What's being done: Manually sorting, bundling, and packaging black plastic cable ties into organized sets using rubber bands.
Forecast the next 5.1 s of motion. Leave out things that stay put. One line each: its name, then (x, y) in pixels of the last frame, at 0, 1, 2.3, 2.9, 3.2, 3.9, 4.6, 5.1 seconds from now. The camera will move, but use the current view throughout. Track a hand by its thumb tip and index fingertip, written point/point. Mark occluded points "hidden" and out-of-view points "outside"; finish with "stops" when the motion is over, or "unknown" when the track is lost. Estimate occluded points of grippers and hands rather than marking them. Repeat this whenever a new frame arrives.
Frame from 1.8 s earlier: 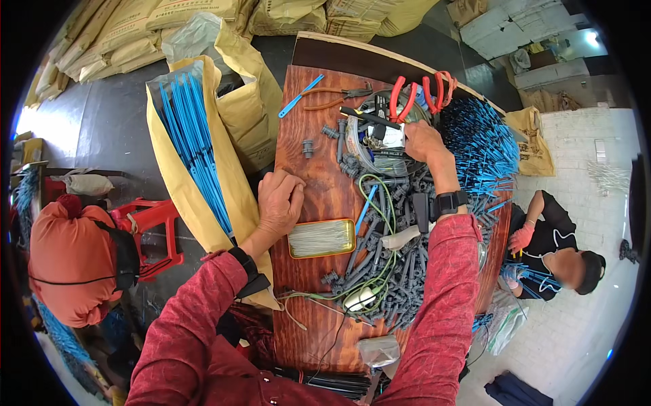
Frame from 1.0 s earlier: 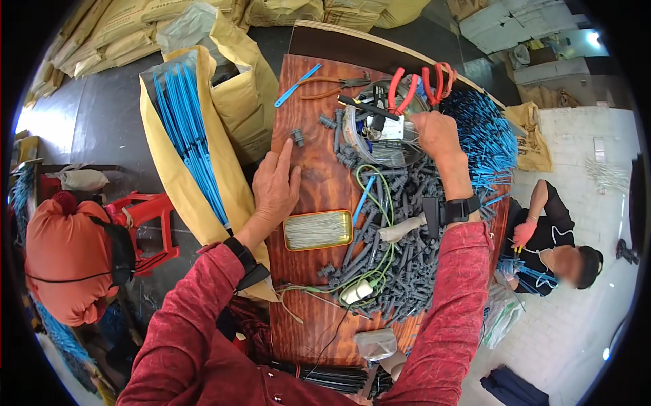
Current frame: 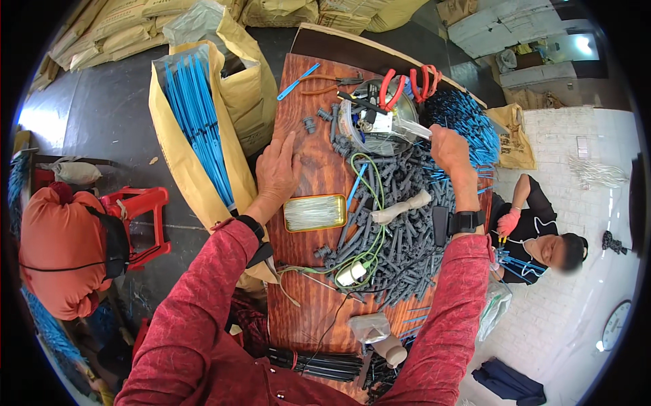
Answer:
small bunch of silver metal pins: (416, 129) (309, 213) (314, 212) hidden hidden hidden hidden hidden
right hand: (434, 135)/(435, 137) (332, 218)/(323, 207) (333, 218)/(339, 203) (326, 213)/(323, 205) (389, 144)/(388, 142) (390, 131)/(392, 128) (392, 134)/(384, 125) (390, 134)/(387, 131)

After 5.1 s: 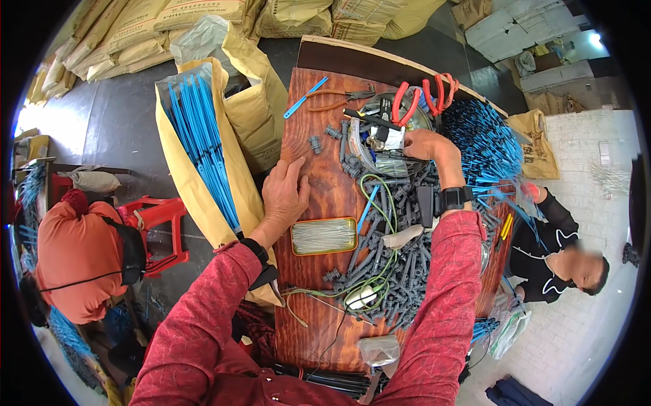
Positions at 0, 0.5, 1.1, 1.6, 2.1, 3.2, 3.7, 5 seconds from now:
thick bunch of silver metal pins: hidden hidden hidden hidden hidden (407, 149) (408, 151) (443, 164)
right hand: (407, 150)/(404, 147) (408, 152)/(408, 149) (406, 155)/(410, 153) (405, 154)/(404, 150) (402, 156)/(395, 146) (418, 149)/(412, 140) (410, 152)/(411, 146) (448, 179)/(451, 182)

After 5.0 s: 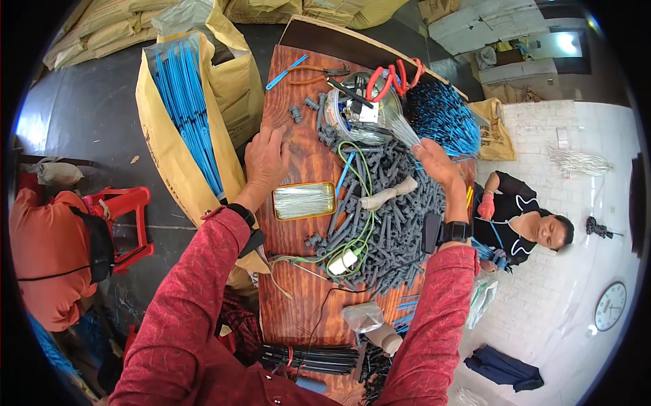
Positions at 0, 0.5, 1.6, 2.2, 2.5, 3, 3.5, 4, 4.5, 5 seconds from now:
thick bunch of silver metal pins: (406, 134) (362, 180) (323, 312) (349, 335) (351, 340) (336, 346) (305, 386) (292, 381) (286, 352) (282, 315)
left hand: (282, 145)/(281, 128) (289, 171)/(283, 142) (317, 265)/(321, 284) (348, 305)/(353, 322) (366, 327)/(369, 338) (349, 343)/(351, 347) (327, 384)/(318, 388) (308, 383)/(301, 384) (305, 351)/(299, 355) (301, 316)/(295, 324)
right hand: (411, 146)/(413, 150) (366, 203)/(358, 207) (346, 329)/(331, 319) (390, 353)/(384, 331) (382, 347)/(375, 329) (385, 349)/(376, 325) (334, 375)/(299, 349) (335, 354)/(300, 336) (333, 343)/(294, 326) (307, 302)/(302, 285)

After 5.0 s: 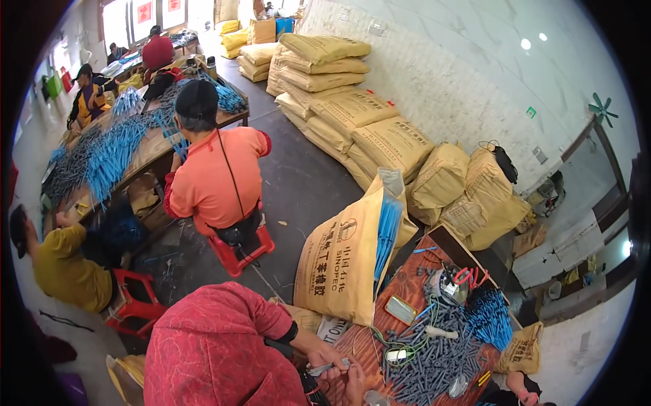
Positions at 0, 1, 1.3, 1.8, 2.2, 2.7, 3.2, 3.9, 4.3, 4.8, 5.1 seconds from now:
yellow rectangular tin of metal pins: (401, 311) (401, 311) (401, 311) (401, 311) (401, 311) (404, 310) (401, 316) (330, 361) (328, 378) (309, 399) outside
thick bunch of silver metal pins: (330, 367) (365, 345) (379, 335) (395, 311) (389, 311) hidden hidden hidden hidden hidden hidden
left hand: (348, 371)/(341, 372) (371, 339)/(374, 348) (383, 331)/(386, 341) (396, 304)/(400, 312) (384, 308)/(385, 309) (384, 318)/(401, 299) (383, 318)/(399, 303) (313, 348)/(341, 351) (314, 363)/(341, 369) (293, 386)/(323, 391) outside
right hand: (352, 372)/(351, 366) (362, 350)/(373, 347) (376, 347)/(378, 347) (396, 318)/(396, 316) (399, 316)/(398, 310) (404, 323)/(403, 319) (447, 338)/(458, 328) outside (224, 405)/(226, 405) (215, 395)/(224, 400) (215, 388)/(221, 403)

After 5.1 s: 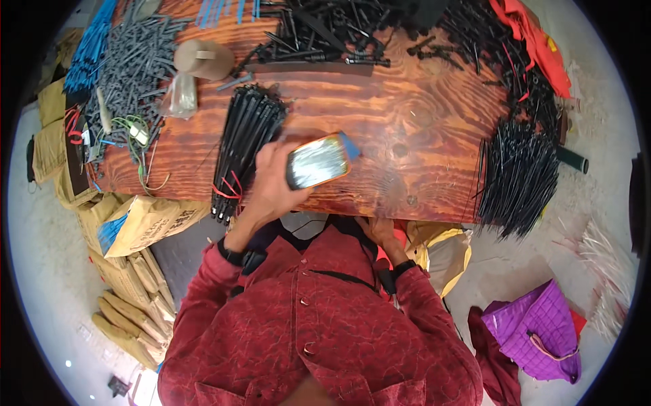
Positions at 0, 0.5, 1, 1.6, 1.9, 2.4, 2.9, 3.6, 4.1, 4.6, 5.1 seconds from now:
yellow rectangular tin of metal pins: (318, 161) (403, 123) (388, 125) stops
red and black plaid apron: hidden hidden hidden (315, 199) (314, 193) (319, 191) (335, 224) (377, 252) (400, 230) (407, 267) (401, 311)
left hand: (306, 184)/(298, 145) (385, 139)/(394, 104) (332, 247)/(336, 231) (294, 223)/(286, 211) (297, 218)/(288, 209) (277, 206)/(272, 200) (284, 246)/(280, 236) (367, 230)/(368, 213) (353, 186)/(354, 180) (288, 204)/(288, 192) (244, 267)/(246, 254)
right hand: (355, 219)/(372, 198) (369, 234)/(375, 219) (409, 231)/(415, 223) (422, 206)/(425, 193) (394, 193)/(397, 178) (387, 190)/(392, 184) (410, 205)/(406, 202) (483, 241)/(472, 229) (525, 264)/(523, 252) (532, 266)/(529, 262) (538, 276)/(543, 263)

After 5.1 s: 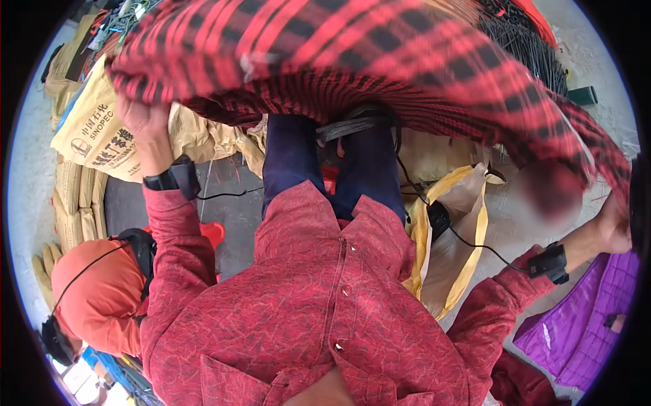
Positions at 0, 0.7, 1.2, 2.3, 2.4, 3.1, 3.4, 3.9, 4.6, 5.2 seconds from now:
red and black plaid apron: (356, 61) (340, 173) (334, 183) (345, 171) (345, 171) (348, 175) (349, 170) (348, 161) (386, 171) (386, 171)
left hand: (115, 83)/(129, 59) (267, 124)/(259, 109) (268, 106)/(269, 104) (240, 144)/(232, 133) (259, 141)/(250, 115) (255, 229)/(255, 223) (250, 242)/(253, 237) (275, 89)/(276, 89) (473, 63)/(465, 59) (506, 77)/(503, 73)

